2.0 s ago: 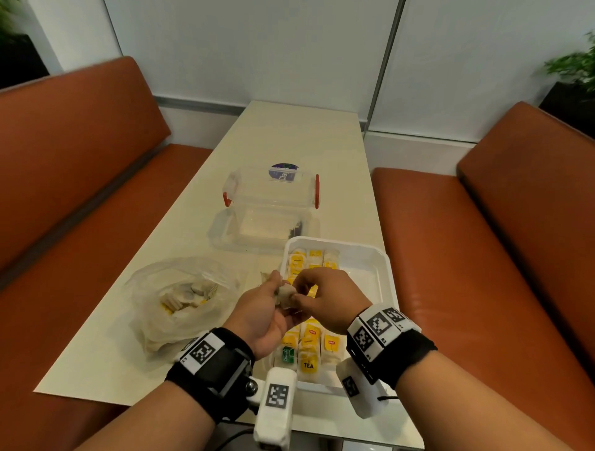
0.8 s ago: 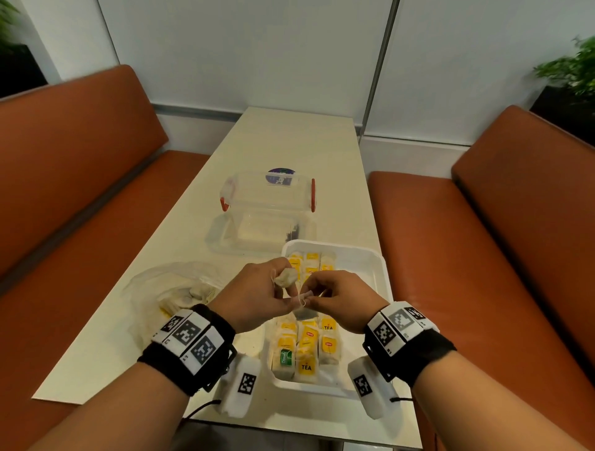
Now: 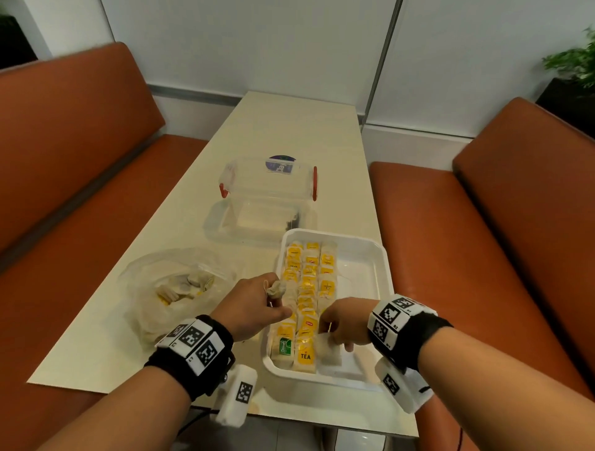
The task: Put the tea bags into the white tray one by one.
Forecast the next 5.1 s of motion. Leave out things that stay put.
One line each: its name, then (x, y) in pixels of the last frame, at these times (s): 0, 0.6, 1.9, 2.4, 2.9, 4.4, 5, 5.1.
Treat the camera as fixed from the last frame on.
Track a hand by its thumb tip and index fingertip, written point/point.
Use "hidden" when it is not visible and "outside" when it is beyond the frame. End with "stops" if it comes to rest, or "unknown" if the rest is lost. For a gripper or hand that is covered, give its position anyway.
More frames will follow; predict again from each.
tea bag with yellow tag: (275, 289) (277, 289) (315, 304) (320, 301) (326, 290) (327, 353) hidden hidden
left hand: (291, 310)/(277, 302) (293, 307)/(276, 300) (298, 292)/(303, 280) (309, 300)/(306, 295) (319, 286)/(321, 285) (286, 312)/(269, 293) (208, 319)/(198, 291) (216, 329)/(202, 288)
right hand: (331, 337)/(322, 335) (337, 343)/(333, 334) (310, 292)/(312, 291) (315, 287)/(317, 286) (316, 272)/(317, 278) (326, 339)/(327, 334) (200, 286)/(230, 272) (208, 294)/(229, 276)

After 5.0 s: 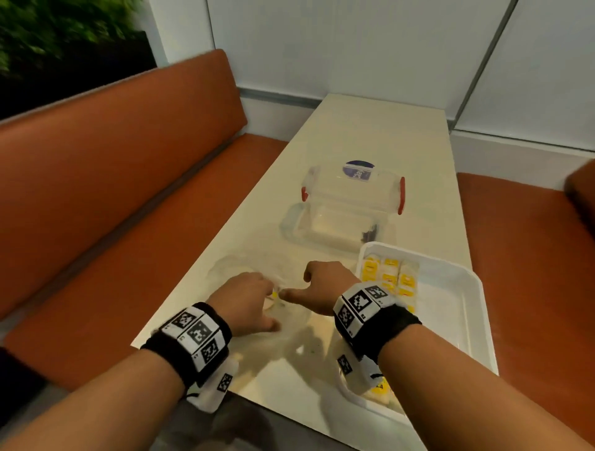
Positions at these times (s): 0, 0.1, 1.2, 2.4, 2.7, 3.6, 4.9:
clear plastic bag of tea bags: (265, 302) (265, 302) (283, 298) (264, 295) (278, 284) stops
tea bag with yellow tag: hidden hidden hidden (254, 233) (255, 233) (294, 237) (428, 273)
left hand: (282, 322)/(274, 292) (289, 335)/(277, 289) (292, 290)/(286, 284) (244, 231)/(254, 231) (248, 231)/(259, 227) (264, 225)/(259, 234) (323, 254)/(323, 257)
right hand: (280, 290)/(307, 279) (286, 298)/(305, 282) (317, 276)/(319, 274) (315, 276)/(316, 270) (291, 245)/(293, 224) (291, 228)/(291, 228) (433, 276)/(428, 283)

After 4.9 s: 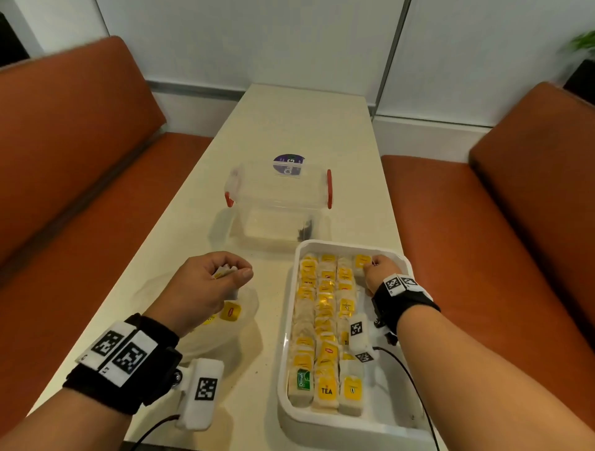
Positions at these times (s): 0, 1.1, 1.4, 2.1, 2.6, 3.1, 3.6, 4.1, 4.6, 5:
tea bag with yellow tag: hidden (234, 278) (259, 280) (316, 257) (327, 272) (326, 276) (366, 271) (361, 276) (361, 275) hidden
tea bag with yellow tag: hidden hidden hidden (277, 292) (290, 286) (298, 268) (263, 275) (253, 271) (254, 273) (273, 288)
left hand: (249, 269)/(250, 272) (219, 231)/(252, 256) (226, 246)/(255, 264) (312, 310)/(303, 265) (320, 280)/(315, 301) (331, 273)/(315, 276) (294, 272)/(283, 279) (281, 269)/(274, 275) (282, 270)/(274, 278) (256, 231)/(291, 288)
right hand: (369, 264)/(365, 272) (236, 258)/(238, 252) (261, 261)/(261, 266) (320, 244)/(318, 246) (332, 259)/(332, 262) (336, 268)/(328, 271) (382, 267)/(376, 266) (366, 274)/(365, 278) (364, 276)/(368, 275) (307, 250)/(305, 245)

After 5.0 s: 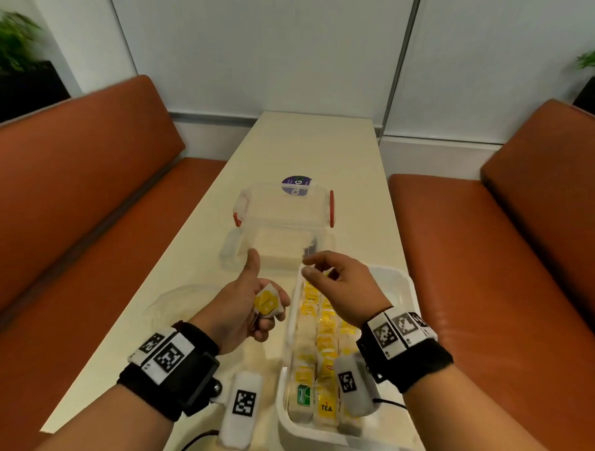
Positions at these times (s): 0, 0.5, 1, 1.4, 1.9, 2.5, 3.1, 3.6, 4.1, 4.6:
clear plastic bag of tea bags: (186, 314) (186, 314) (186, 314) (186, 314) (186, 314) (186, 314) (183, 353) (187, 359) (186, 351) (187, 344)
tea bag with yellow tag: (268, 301) (313, 299) (374, 293) (367, 305) (365, 303) stops
left hand: (255, 249)/(288, 303) (317, 310)/(319, 306) (314, 325)/(292, 316) (304, 333)/(290, 332) (306, 333)/(292, 334) (191, 315)/(191, 316) (187, 376)/(201, 325) (200, 331)/(197, 332) (174, 369)/(211, 325) (185, 354)/(195, 327)
right hand: (304, 267)/(303, 262) (312, 280)/(312, 284) (370, 280)/(369, 278) (367, 306)/(365, 304) (373, 299)/(369, 297) (237, 287)/(254, 282) (228, 312)/(227, 306) stops

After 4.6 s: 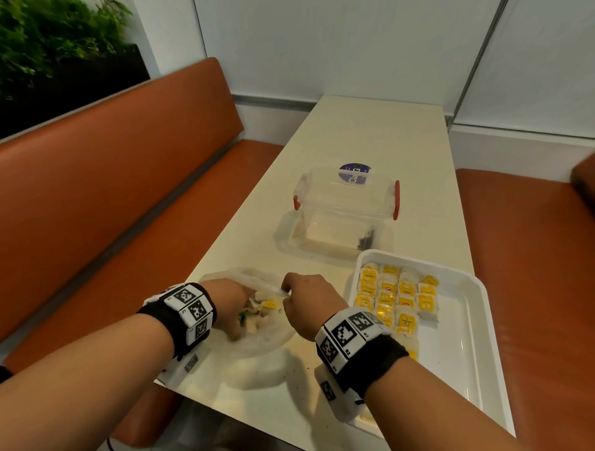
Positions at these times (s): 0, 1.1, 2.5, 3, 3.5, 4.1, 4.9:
tea bag with yellow tag: hidden hidden (314, 254) (332, 277) (322, 270) (347, 266) (424, 278)
bunch of tea bags: hidden (248, 322) (295, 223) (311, 278) (324, 296) (347, 315) (372, 269)
left hand: (243, 324)/(252, 301) (234, 328)/(254, 309) (302, 232)/(306, 217) (325, 259)/(328, 257) (298, 251)/(330, 269) (373, 293)/(358, 287) (405, 273)/(412, 252)
right hand: (290, 295)/(283, 288) (285, 292)/(279, 286) (311, 254)/(305, 247) (337, 284)/(332, 273) (332, 244)/(328, 238) (349, 178)/(345, 169) (429, 179)/(425, 164)

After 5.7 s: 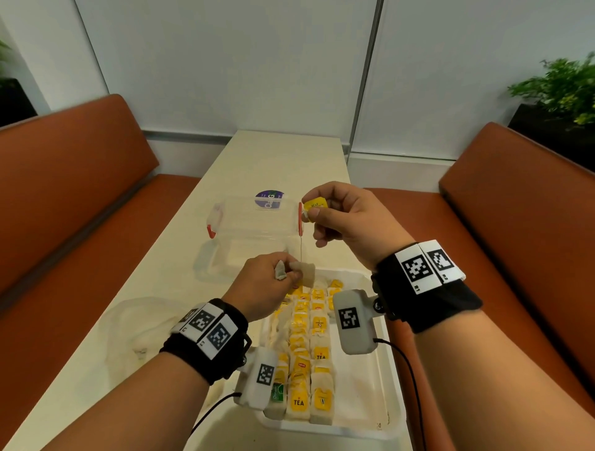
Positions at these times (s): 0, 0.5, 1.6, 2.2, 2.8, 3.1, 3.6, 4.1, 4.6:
tea bag with yellow tag: (303, 273) (302, 270) (340, 316) (336, 316) (336, 317) (335, 318) (335, 321) (335, 321) hidden
tea bag with yellow tag: hidden hidden hidden (273, 325) (285, 303) (290, 301) (292, 303) (305, 304) (338, 322)
bunch of tea bags: (281, 272) (272, 266) (268, 277) (264, 274) (265, 238) (251, 268) (256, 276) (276, 294) (256, 291)
left hand: (299, 270)/(302, 269) (295, 264)/(292, 277) (286, 277)/(291, 281) (282, 275)/(287, 280) (289, 242)/(291, 246) (281, 269)/(272, 275) (286, 270)/(274, 280) (303, 301)/(296, 306) (285, 295)/(280, 298)
right hand: (310, 212)/(304, 204) (307, 262)/(310, 263) (341, 307)/(338, 306) (336, 309)/(341, 306) (279, 305)/(281, 303) (284, 295)/(287, 300) (296, 296)/(293, 299) (302, 299)/(301, 298) (340, 317)/(340, 317)

